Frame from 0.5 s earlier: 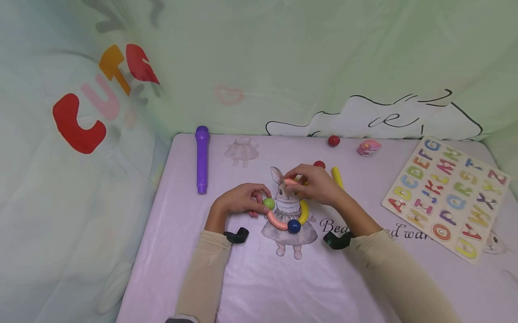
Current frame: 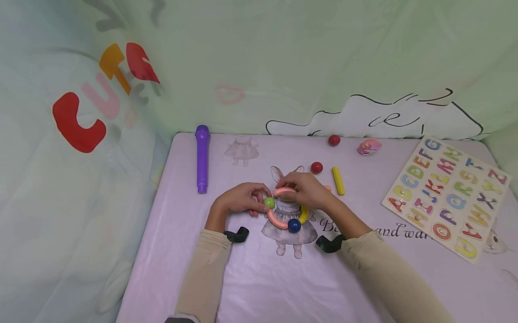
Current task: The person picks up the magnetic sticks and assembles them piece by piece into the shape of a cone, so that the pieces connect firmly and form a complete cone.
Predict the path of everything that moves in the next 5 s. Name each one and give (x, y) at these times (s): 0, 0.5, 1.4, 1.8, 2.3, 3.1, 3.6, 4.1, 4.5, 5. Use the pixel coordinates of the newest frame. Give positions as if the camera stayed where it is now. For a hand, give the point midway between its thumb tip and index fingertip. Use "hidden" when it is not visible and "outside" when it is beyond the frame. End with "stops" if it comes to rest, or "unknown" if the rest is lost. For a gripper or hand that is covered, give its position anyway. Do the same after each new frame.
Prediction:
curved pink magnetic stick: (283, 191) (281, 192) (280, 196) (278, 196) (272, 197) (270, 198) stops
red magnetic ball: (316, 168) (316, 168) (316, 168) (316, 168) (316, 168) (316, 167) (316, 168) (306, 174) (289, 186) (283, 191)
right hand: (290, 193) (289, 195) (289, 198) (289, 198) (293, 185) (326, 166) (325, 168) (315, 174) (299, 187) (293, 192)

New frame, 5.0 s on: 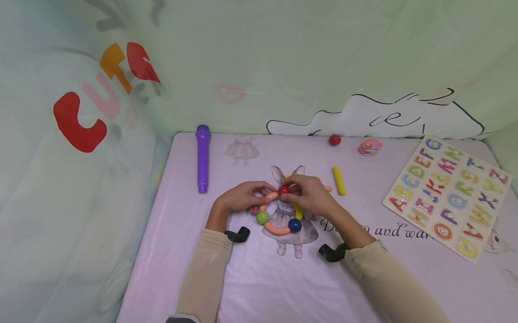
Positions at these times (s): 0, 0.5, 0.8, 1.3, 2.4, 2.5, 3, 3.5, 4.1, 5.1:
curved magnetic stick assembly with green and blue balls: (283, 230) (283, 231) (283, 230) (283, 231) (283, 231) (283, 231) (289, 232) (291, 232) (296, 229) (303, 214)
curved pink magnetic stick: (269, 198) (269, 198) (269, 198) (267, 200) (266, 201) (266, 201) (265, 211) (265, 213) (267, 219) (276, 221)
red magnetic ball: (283, 191) (283, 193) (282, 193) (280, 195) (279, 195) (279, 194) (276, 197) (275, 198) (271, 200) (270, 202)
right hand: (293, 192) (293, 193) (294, 193) (304, 205) (303, 201) (303, 201) (301, 199) (307, 206) (308, 206) (316, 206)

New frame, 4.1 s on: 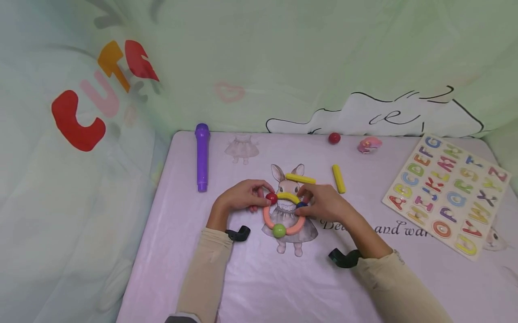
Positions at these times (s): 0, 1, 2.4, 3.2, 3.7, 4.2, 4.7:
curved magnetic stick assembly with green and blue balls: (296, 227) (303, 212) (300, 205) stops
curved pink magnetic stick: (267, 217) (276, 219) (276, 222) stops
red magnetic ball: (271, 198) (270, 200) (264, 205) stops
straight yellow magnetic stick: (338, 179) (338, 179) (338, 179) (338, 177) (338, 173) (309, 182) (296, 199)
right hand: (308, 204) (316, 204) (310, 194) (350, 177) (351, 177) (322, 186) (306, 202)

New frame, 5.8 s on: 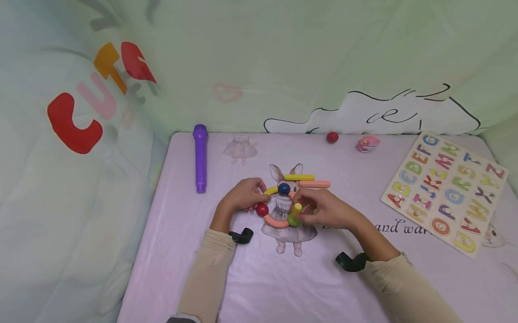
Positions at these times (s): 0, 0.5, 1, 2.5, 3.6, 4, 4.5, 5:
curved magnetic stick assembly with green and blue balls: (295, 199) (295, 200) (296, 200) (299, 214) (294, 215) (294, 216) (293, 216) (288, 218)
curved pink magnetic stick: (276, 223) (276, 223) (275, 224) (269, 214) (265, 208) (265, 209) (264, 209) (262, 203)
red magnetic ball: (262, 210) (262, 210) (262, 210) (267, 195) (268, 190) (268, 190) (268, 189) (271, 186)
straight yellow magnetic stick: (296, 212) (297, 212) (298, 215) (287, 220) (279, 216) (279, 217) (279, 217) (272, 213)
straight pink magnetic stick: (315, 184) (315, 184) (315, 184) (320, 191) (308, 185) (305, 190) (305, 191) (303, 195)
right hand: (307, 213) (306, 217) (310, 211) (332, 193) (316, 189) (313, 193) (311, 195) (311, 201)

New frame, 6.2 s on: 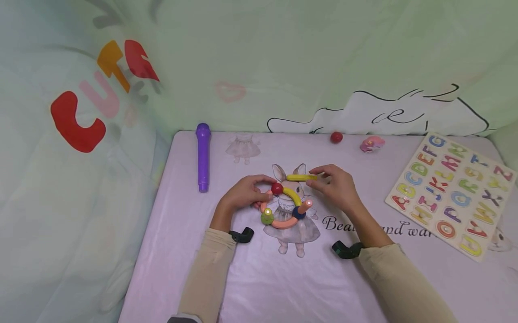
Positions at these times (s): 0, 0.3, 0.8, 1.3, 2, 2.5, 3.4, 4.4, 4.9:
straight yellow magnetic stick: (302, 178) (303, 177) (303, 178) (307, 175) (315, 175) (305, 177) (286, 177) (282, 181) (282, 182)
right hand: (320, 178) (319, 178) (321, 180) (324, 180) (322, 182) (312, 184) (296, 186) stops

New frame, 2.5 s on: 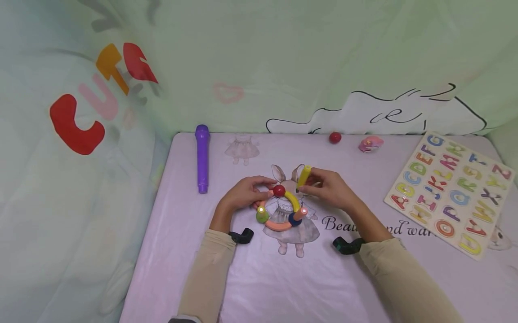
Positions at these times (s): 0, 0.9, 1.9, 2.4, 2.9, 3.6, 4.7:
straight yellow magnetic stick: (303, 178) (285, 177) (281, 182) (281, 182) (282, 182) (281, 183) hidden
right hand: (311, 184) (295, 186) (291, 188) (292, 189) (295, 187) (340, 144) (342, 139)

